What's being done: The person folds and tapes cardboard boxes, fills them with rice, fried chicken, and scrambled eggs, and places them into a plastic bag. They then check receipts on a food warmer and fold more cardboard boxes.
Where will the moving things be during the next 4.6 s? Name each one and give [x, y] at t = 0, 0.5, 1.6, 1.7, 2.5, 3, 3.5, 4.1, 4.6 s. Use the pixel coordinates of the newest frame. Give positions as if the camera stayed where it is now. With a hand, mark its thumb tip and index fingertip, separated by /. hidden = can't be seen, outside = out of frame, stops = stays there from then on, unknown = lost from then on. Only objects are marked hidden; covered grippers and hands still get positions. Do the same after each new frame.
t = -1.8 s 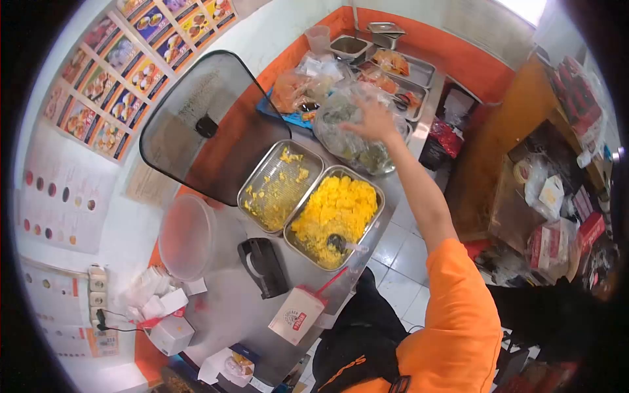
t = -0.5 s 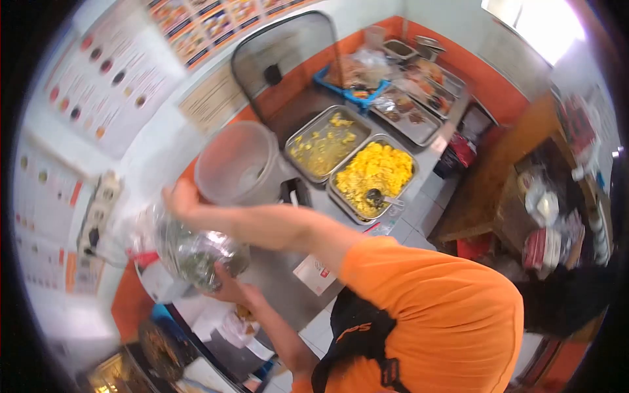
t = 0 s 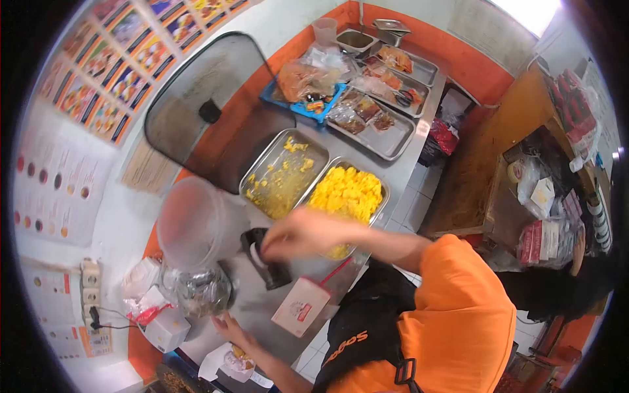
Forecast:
brown sauce packet: [366, 108] [368, 101] [235, 380] [231, 386] [233, 381] [233, 381] [233, 381] hidden hidden
left hand: [225, 314]/[214, 313] [283, 349]/[266, 347] [242, 389]/[236, 386] [239, 386]/[232, 382] [230, 387]/[221, 385] [218, 380]/[201, 383] [208, 370]/[203, 366] [225, 379]/[217, 369] [233, 380]/[222, 370]
right hand: [280, 247]/[274, 242] [353, 117]/[353, 114] [240, 362]/[239, 358] [232, 370]/[231, 367] [241, 363]/[241, 356] [220, 359]/[216, 354] [215, 344]/[212, 337] [235, 359]/[224, 352] [239, 351]/[226, 350]

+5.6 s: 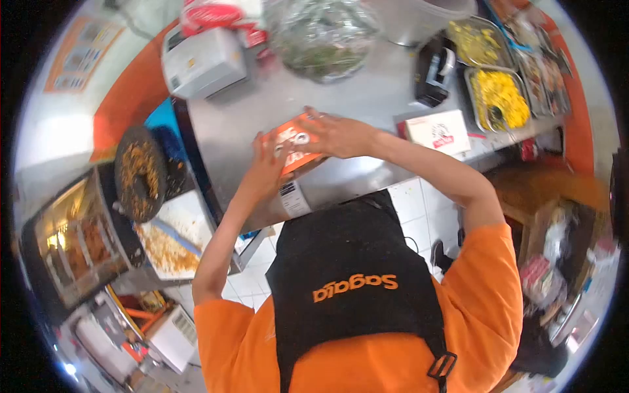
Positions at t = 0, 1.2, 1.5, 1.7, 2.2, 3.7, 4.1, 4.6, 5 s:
orange Mang Katsu box: [297, 143] [295, 146] [293, 146] [291, 145] [293, 144] [361, 135] stops
red pen: [477, 136] [477, 136] [477, 136] [477, 136] [477, 136] [457, 132] [471, 160] [387, 162] [287, 183]
left hand: [289, 174]/[288, 142] [297, 170]/[296, 165] [296, 172]/[290, 160] [297, 171]/[291, 158] [294, 170]/[295, 164] [336, 194]/[330, 178] [386, 202]/[390, 183] [382, 210]/[386, 186] [346, 288]/[332, 281]
right hand: [320, 160]/[291, 145] [432, 94]/[430, 101] [307, 166]/[303, 176] [301, 167]/[295, 177] [303, 167]/[308, 180] [474, 144]/[473, 142] [481, 174]/[481, 168] [417, 185]/[414, 173] [343, 217]/[336, 210]

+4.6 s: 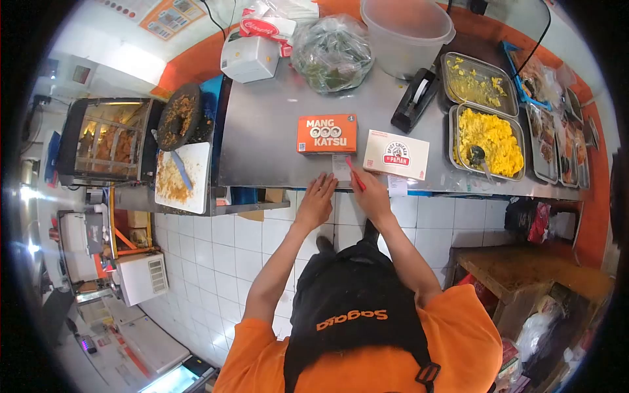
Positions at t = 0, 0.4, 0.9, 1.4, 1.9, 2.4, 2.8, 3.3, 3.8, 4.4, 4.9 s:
clear plastic bag of green packets: [332, 54] [332, 54] [332, 54] [332, 54] [316, 40] [219, 93] [215, 163] [197, 149] [260, 79] [344, 7] outside
red pen: [355, 173] [269, 159] [309, 88] stops
left hand: [326, 203]/[332, 180] [288, 280]/[280, 269] [266, 327]/[263, 322] [233, 257]/[230, 250] [213, 95]/[215, 82] [186, 105]/[182, 89] [161, 183]/[158, 166] [133, 179]/[135, 174] [141, 60]/[145, 61] outside outside
right hand: [351, 180]/[351, 169] [278, 178]/[274, 171] [247, 239]/[248, 228] [324, 102]/[333, 100] [321, 9]/[327, 6] [186, 63]/[195, 35] [169, 178]/[179, 171] [116, 194]/[136, 188] [283, 98]/[333, 98] [381, 22]/[359, 19] [395, 6]/outside

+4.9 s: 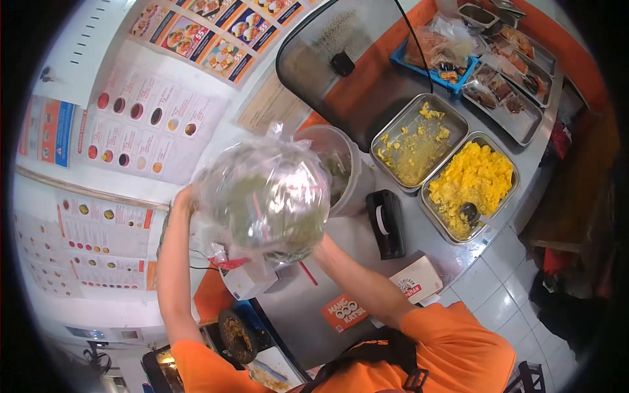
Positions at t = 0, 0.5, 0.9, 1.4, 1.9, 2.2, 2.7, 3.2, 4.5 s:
clear plastic bag of green packets: [263, 199] [276, 186] [278, 189] [272, 179] [250, 175] [262, 157] [264, 132] [273, 138] [577, 143]
left hand: [223, 160]/[231, 170] [239, 148]/[245, 153] [233, 138]/[242, 139] [236, 140]/[244, 139] [206, 155]/[210, 148] [206, 176]/[210, 165] [192, 180]/[193, 170] [213, 198]/[212, 188] [475, 357]/[475, 337]
right hand: [292, 200]/[274, 196] [303, 191]/[284, 187] [299, 199]/[276, 198] [280, 179]/[259, 184] [267, 159]/[246, 164] [251, 167]/[237, 175] [414, 313]/[409, 300] [473, 339]/[474, 324] [589, 172]/[602, 166]

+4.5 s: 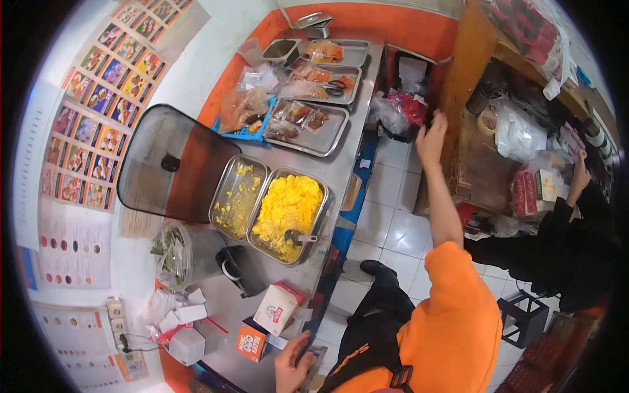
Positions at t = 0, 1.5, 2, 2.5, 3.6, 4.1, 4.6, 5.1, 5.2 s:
left hand: [311, 352]/[304, 337] outside outside outside unknown
right hand: [416, 132]/[433, 114] [330, 390]/[330, 386] outside outside unknown

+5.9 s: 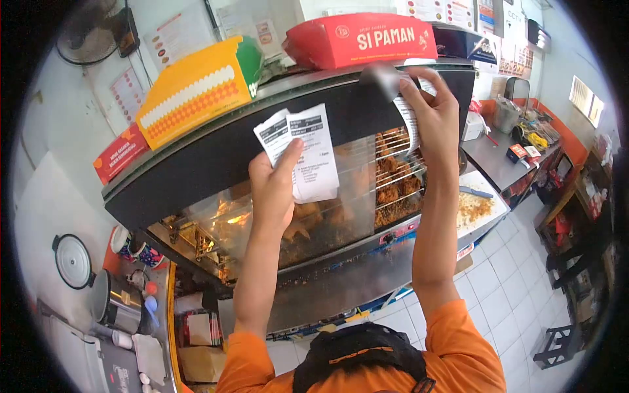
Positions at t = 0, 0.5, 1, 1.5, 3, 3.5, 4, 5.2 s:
white printed receipt: [407, 120] [386, 85] [384, 98] [392, 94] stops
white printed receipt: [314, 154] [310, 155] [320, 138] [330, 110] [351, 98] stops
white printed receipt: hidden hidden hidden hidden [279, 126] [282, 121] hidden [293, 115]
white printed receipt: [275, 140] [270, 143] [276, 129] [270, 160] [219, 175] [240, 157] [246, 146] [256, 144]
left hand: [299, 140]/[308, 138] [293, 144]/[299, 138] [305, 127]/[306, 120] [262, 138]/[277, 128] [199, 140]/[198, 132] [218, 138]/[206, 129] [238, 136]/[219, 116] [214, 149]/[210, 140]
right hand: [399, 85]/[403, 76] [379, 72]/[389, 68] [359, 107]/[357, 85] [354, 102]/[331, 86] [295, 114]/[291, 103] [298, 113]/[291, 102] [300, 120]/[300, 101] [400, 294]/[390, 288]

